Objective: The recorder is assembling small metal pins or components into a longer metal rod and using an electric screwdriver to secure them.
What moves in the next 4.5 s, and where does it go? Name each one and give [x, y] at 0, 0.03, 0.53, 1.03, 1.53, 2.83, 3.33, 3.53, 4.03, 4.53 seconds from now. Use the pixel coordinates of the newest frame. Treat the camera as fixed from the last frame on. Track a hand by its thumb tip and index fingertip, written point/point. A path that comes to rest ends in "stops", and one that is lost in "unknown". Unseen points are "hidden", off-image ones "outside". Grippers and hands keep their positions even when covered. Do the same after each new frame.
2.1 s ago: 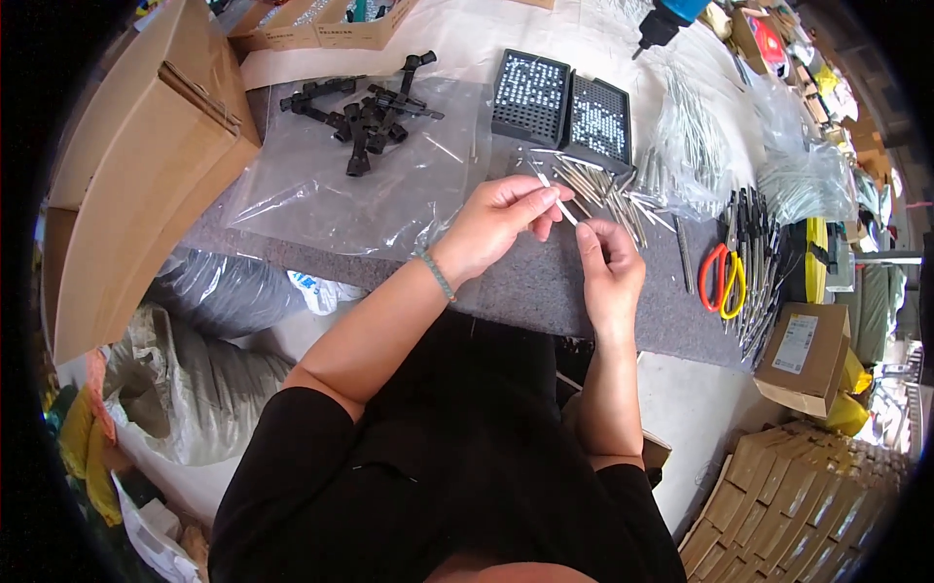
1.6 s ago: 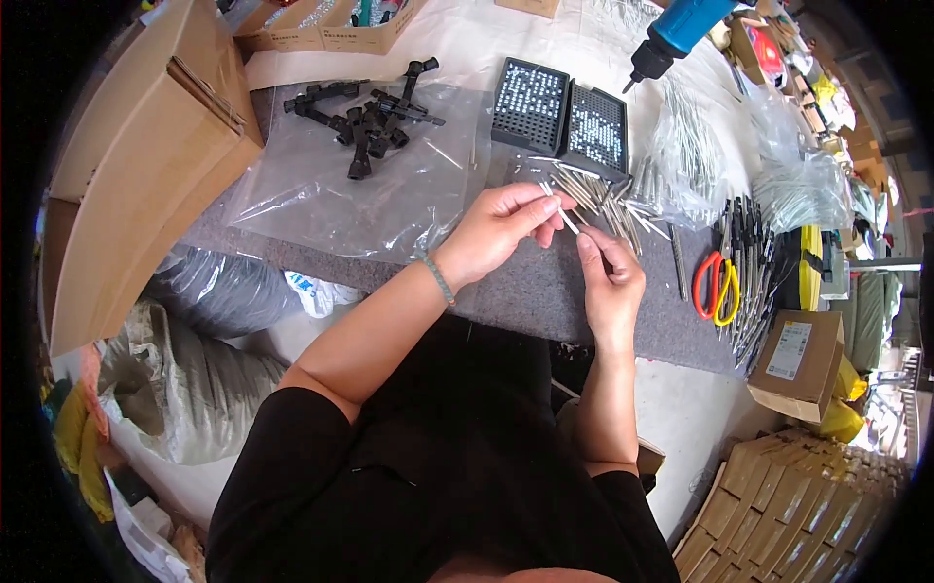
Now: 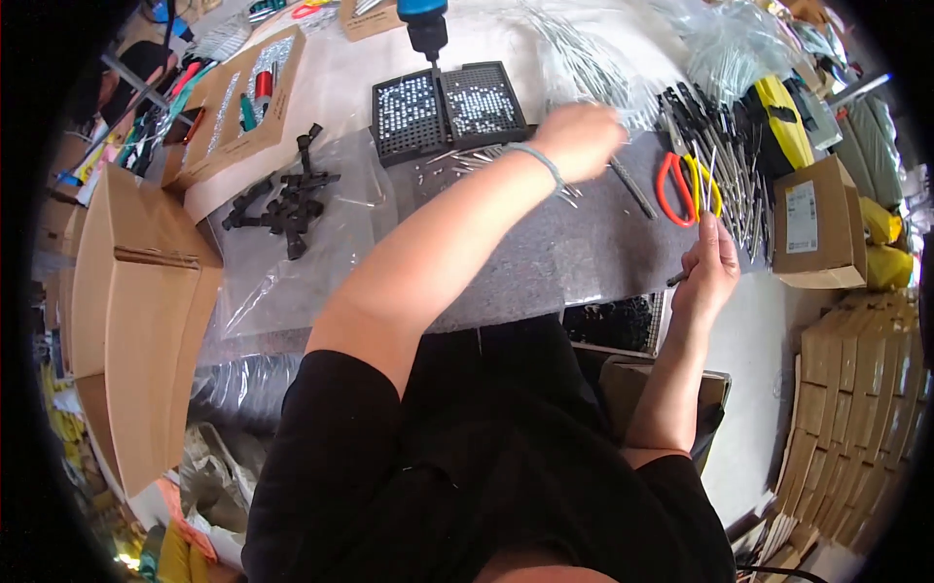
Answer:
two-pronged thin metal rod assembly: [706, 201] [707, 201] [639, 208] [536, 218] [480, 200] [487, 219] [486, 225] [490, 226] [492, 227] [444, 208]
perforated silver metal tube: [632, 187] [632, 187] [523, 147] [428, 174] [380, 169] [424, 199] [426, 202] [424, 199] [437, 205] [453, 213]
left hand: [599, 145]/[593, 145] [613, 158]/[610, 158] [503, 157]/[509, 136] [408, 190]/[412, 162] [370, 190]/[387, 162] [422, 198]/[429, 185] [423, 202]/[430, 183] [418, 199]/[426, 181] [434, 204]/[441, 192] [441, 207]/[445, 198]
right hand: [704, 217]/[697, 211] [707, 218]/[700, 212] [649, 230]/[651, 222] [555, 234]/[560, 225] [500, 213]/[507, 205] [489, 232]/[488, 216] [492, 234]/[491, 224] [501, 237]/[497, 225] [500, 235]/[499, 225] [496, 252]/[499, 199]

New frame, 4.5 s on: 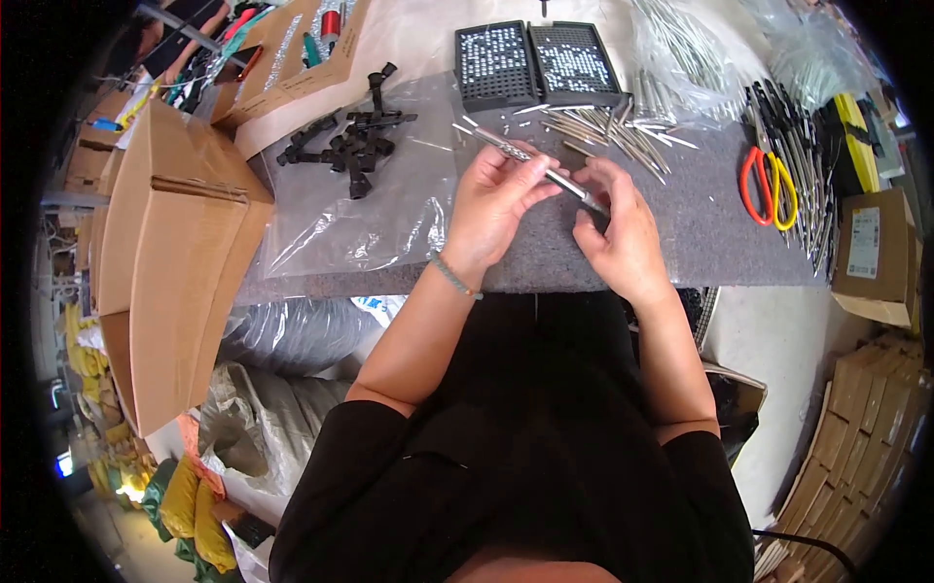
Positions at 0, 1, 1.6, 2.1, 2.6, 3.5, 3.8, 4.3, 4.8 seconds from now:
two-pronged thin metal rod assembly: [533, 163] [507, 150] [506, 145] [507, 149] [467, 157] [456, 171] [448, 173] [436, 163] [450, 168]
perforated silver metal tube: [543, 169] [557, 178] [562, 179] [564, 180] [526, 175] [512, 185] [507, 185] [570, 188] [557, 174]
left hand: [531, 161]/[536, 152] [560, 186]/[563, 158] [474, 134]/[520, 115] [461, 134]/[519, 112] [511, 166]/[522, 153] [498, 183]/[511, 166] [498, 190]/[509, 166] [557, 214]/[561, 180] [556, 183]/[561, 168]
right hand: [581, 217]/[592, 163] [570, 206]/[584, 184] [579, 210]/[583, 187] [578, 213]/[579, 193] [555, 221]/[574, 162] [570, 223]/[578, 201] [568, 224]/[573, 202] [581, 207]/[583, 190] [575, 184]/[582, 167]

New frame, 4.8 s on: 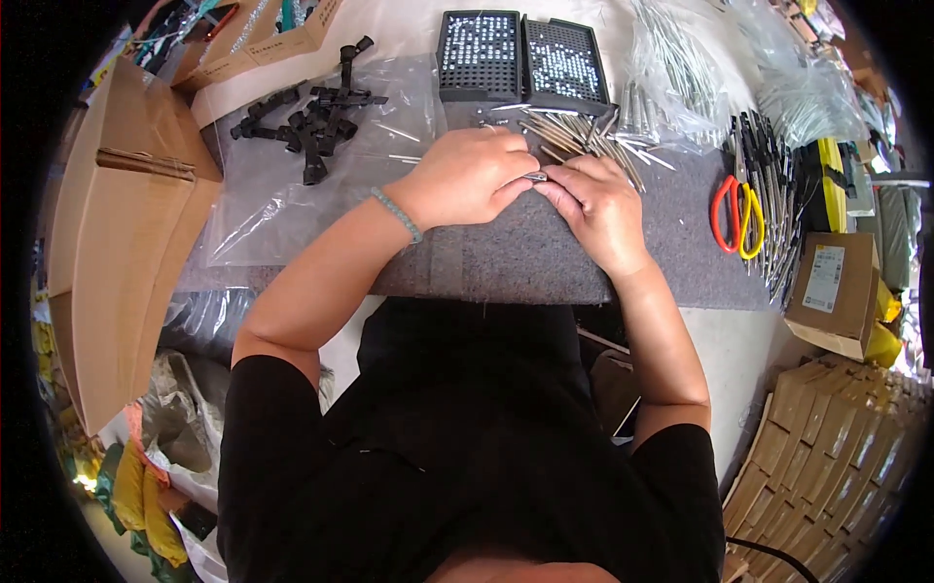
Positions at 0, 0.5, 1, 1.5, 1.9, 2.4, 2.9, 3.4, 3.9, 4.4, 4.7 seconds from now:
short silver metal pin: hidden hidden hidden [566, 166] [561, 174] [540, 171] stops
right hand: [542, 190]/[552, 173] [549, 187]/[554, 169] [546, 185]/[552, 171] [557, 179]/[567, 164] [582, 183]/[583, 171] [551, 181]/[556, 162] [565, 187]/[567, 153] outside unknown

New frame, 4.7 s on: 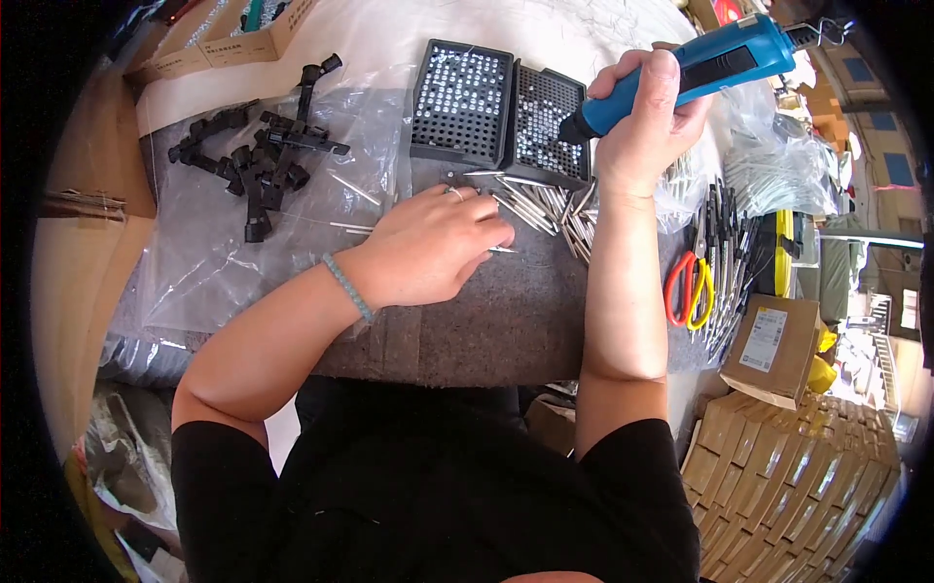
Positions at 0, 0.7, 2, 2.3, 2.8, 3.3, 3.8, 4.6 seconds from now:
perforated silver metal tube: [492, 248] [491, 250] [488, 228] stops
short silver metal pin: [504, 249] [503, 252] [505, 230] stops
blue electric screwdriver: [680, 76] [666, 63] [646, 172] [646, 170] [644, 171] [640, 169] [640, 158] [634, 20]
left hand: [480, 258]/[497, 244] [480, 259]/[497, 246] [480, 238]/[488, 220] [480, 240]/[485, 219] unknown
right hand: [650, 53]/[657, 52] [648, 40]/[648, 47] [653, 184]/[625, 106] [660, 179]/[623, 105] [663, 182]/[620, 110] [642, 179]/[619, 107] [663, 199]/[594, 94] [667, 5]/outside

